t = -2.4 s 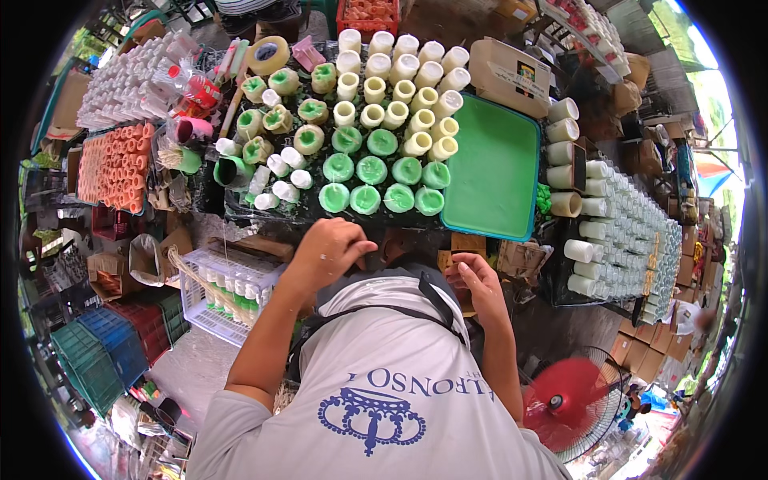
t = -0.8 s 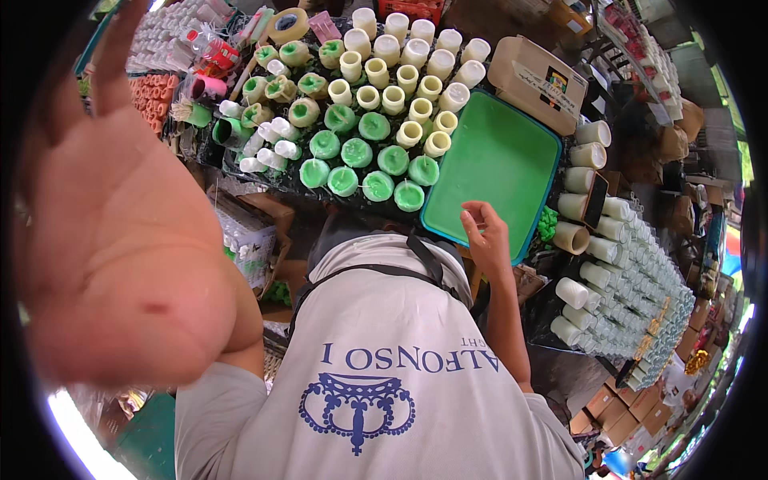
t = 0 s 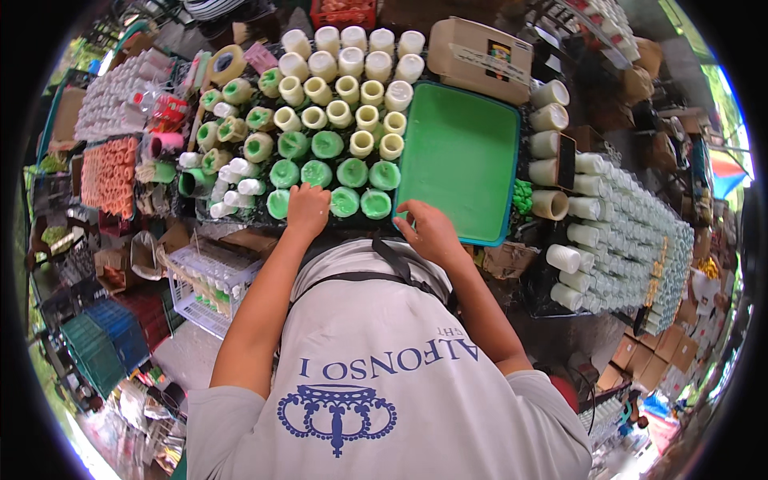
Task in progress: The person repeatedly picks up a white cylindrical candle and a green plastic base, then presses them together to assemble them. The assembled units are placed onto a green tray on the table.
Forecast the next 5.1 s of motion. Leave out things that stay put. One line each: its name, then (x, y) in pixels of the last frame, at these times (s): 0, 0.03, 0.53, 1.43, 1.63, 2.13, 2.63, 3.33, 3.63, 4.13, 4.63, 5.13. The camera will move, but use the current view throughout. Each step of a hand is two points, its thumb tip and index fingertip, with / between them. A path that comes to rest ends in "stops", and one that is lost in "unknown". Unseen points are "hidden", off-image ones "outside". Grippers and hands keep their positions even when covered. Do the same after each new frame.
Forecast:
left hand: (326, 206)/(322, 203) (327, 206)/(323, 203) (329, 201)/(332, 199) (336, 196)/(335, 193) (336, 195)/(335, 193) (338, 203)/(340, 197) (338, 202)/(342, 197) (396, 142)/(419, 123) (319, 121)/(350, 103) (298, 154)/(368, 144) (427, 267)/(488, 290) (406, 245)/(477, 303)
right hand: (397, 221)/(402, 213) (399, 221)/(404, 213) (416, 222)/(419, 215) (416, 217)/(420, 211) (416, 219)/(420, 212) (417, 215)/(421, 206) (417, 216)/(422, 207) (407, 134)/(409, 82) (322, 230)/(307, 142) (371, 186)/(385, 129) (322, 235)/(321, 264) (320, 211)/(344, 249)

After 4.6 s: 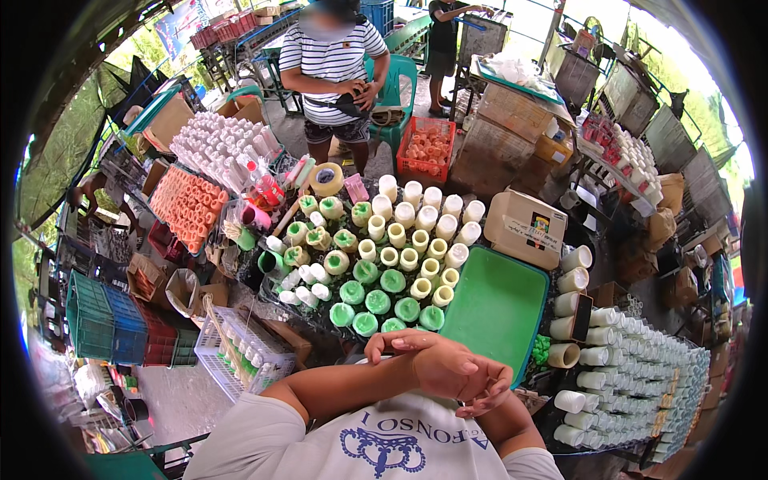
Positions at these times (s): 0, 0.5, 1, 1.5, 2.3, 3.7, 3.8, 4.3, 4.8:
green candle in white flexible mold: (424, 334) (424, 334) (424, 334) (424, 334) (424, 334) (435, 309) stops
left hand: (464, 368)/(498, 393) (458, 350)/(490, 395) (396, 351)/(486, 414) (452, 371)/(486, 420) (422, 343)/(436, 356) (415, 299)/(432, 293) (415, 302)/(430, 292) stops
right hand: (394, 342)/(382, 362) (395, 326)/(402, 357) (392, 329)/(389, 362) (389, 339)/(389, 368) (419, 365)/(417, 351) (452, 310)/(444, 295) (454, 309)/(446, 293) (456, 312)/(442, 293) (450, 311)/(439, 291)

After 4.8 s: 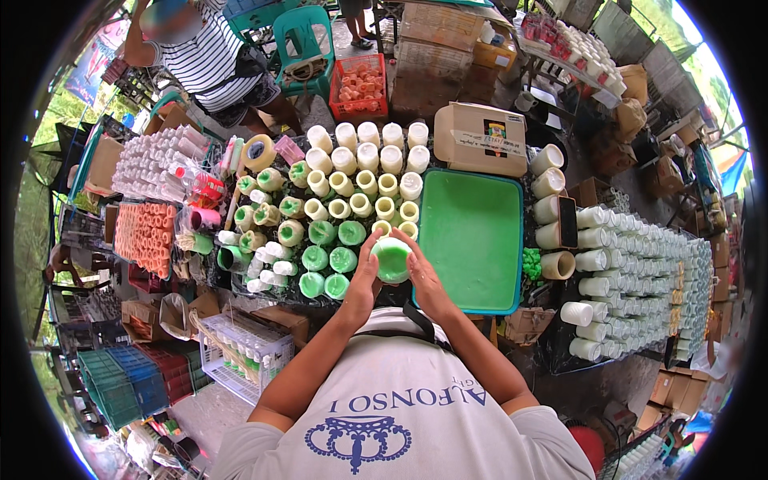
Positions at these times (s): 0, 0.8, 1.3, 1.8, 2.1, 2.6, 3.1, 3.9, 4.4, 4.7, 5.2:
green candle in white flexible mold: (391, 259) (383, 263) (381, 264) (383, 269) (381, 270) (383, 275) (387, 268) (379, 291) (344, 307) (327, 318) (350, 340)
left hand: (367, 252)/(380, 233) (350, 247)/(370, 241) (352, 245)/(368, 243) (360, 241)/(371, 244) (368, 244)/(377, 246) (369, 248)/(384, 246) (369, 247)/(384, 243) (370, 270)/(377, 268) (332, 279)/(349, 282) (315, 290)/(337, 292) (339, 312)/(360, 312)
right hand: (410, 253)/(394, 232) (409, 249)/(395, 244) (409, 249)/(397, 248) (406, 255)/(402, 254) (403, 254)/(400, 254) (392, 264)/(392, 260) (402, 264)/(414, 242) (392, 282)/(396, 283) (358, 290)/(370, 293) (332, 322)/(349, 312) (362, 335)/(368, 337)

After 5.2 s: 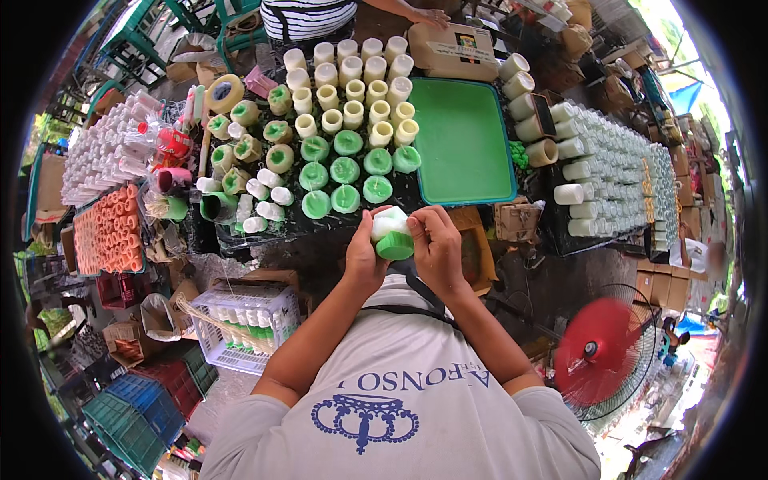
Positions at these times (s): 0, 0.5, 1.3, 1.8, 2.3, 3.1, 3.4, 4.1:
green candle in white flexible mold: (392, 234) (428, 227) (433, 183) (441, 181) (450, 182) (435, 175) (443, 181) (452, 182)
left hand: (369, 211)/(389, 208) (424, 206)/(435, 201) (408, 174)/(418, 170) (416, 171)/(424, 167) (433, 170)/(438, 164) (412, 166)/(429, 163) (415, 166)/(429, 167) (427, 170)/(447, 172)
right hand: (412, 217)/(415, 221) (451, 186)/(453, 194) (455, 179)/(453, 164) (452, 193)/(459, 158) (471, 176)/(469, 164) (463, 170)/(463, 163) (467, 167)/(466, 165) (471, 177)/(471, 169)

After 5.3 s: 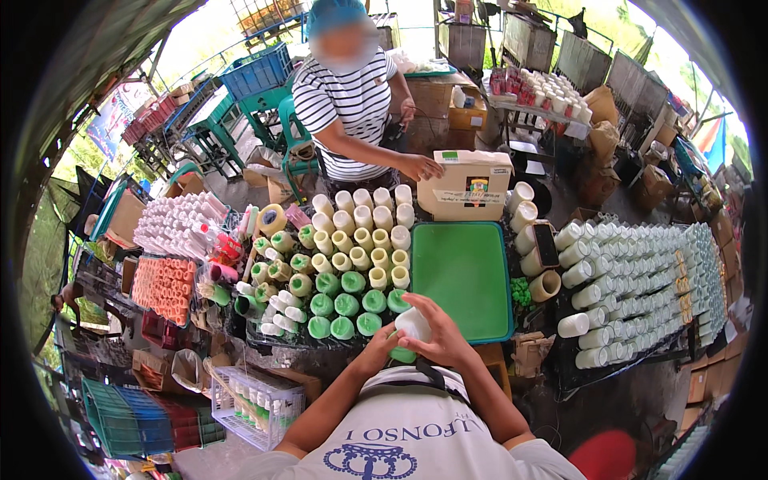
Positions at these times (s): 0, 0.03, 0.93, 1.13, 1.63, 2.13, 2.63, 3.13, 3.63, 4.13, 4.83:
green candle in white flexible mold: (409, 334) (411, 336) (405, 337) (405, 340) (404, 338) (405, 331) (394, 314) (401, 308) (397, 310) (396, 310) (403, 301)
left hand: (404, 332)/(415, 326) (403, 332)/(415, 327) (387, 314)/(409, 321) (390, 316)/(411, 322) (391, 318)/(406, 323) (404, 335)/(402, 305) (413, 338)/(383, 296) (411, 331)/(387, 296) (397, 325)/(382, 294) (381, 315)/(381, 291) (366, 288)/(392, 286)
right hand: (399, 343)/(406, 301) (400, 345)/(404, 305) (418, 340)/(409, 317) (418, 342)/(411, 319) (422, 341)/(416, 322) (428, 341)/(418, 322) (422, 325)/(430, 308) (422, 315)/(424, 306) (423, 314)/(423, 308) (419, 313)/(421, 310) (393, 325)/(434, 283)

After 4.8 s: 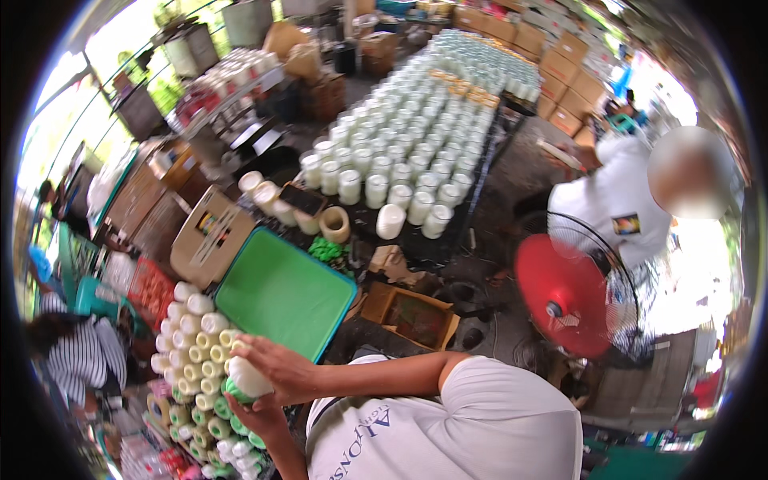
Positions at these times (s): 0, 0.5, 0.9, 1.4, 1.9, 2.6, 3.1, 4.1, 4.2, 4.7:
green candle in white flexible mold: (246, 377) (258, 349) (283, 339) (313, 348) (270, 370) (264, 393) (263, 386) (266, 390) (263, 391) (250, 407)
left hand: (225, 395)/(237, 371) (235, 357)/(252, 335) (260, 334)/(283, 319) (284, 334)/(314, 323) (247, 376)/(266, 354) (259, 400)/(266, 377) (257, 392)/(256, 373) (254, 398)/(253, 380) (249, 403)/(247, 384) (227, 432)/(227, 418)
right hand: (257, 403)/(234, 352) (266, 371)/(258, 324) (287, 361)/(291, 319) (303, 369)/(319, 323) (267, 396)/(250, 353) (263, 411)/(234, 383) (266, 404)/(237, 378) (274, 406)/(242, 380) (272, 406)/(243, 381) (273, 421)/(252, 392)

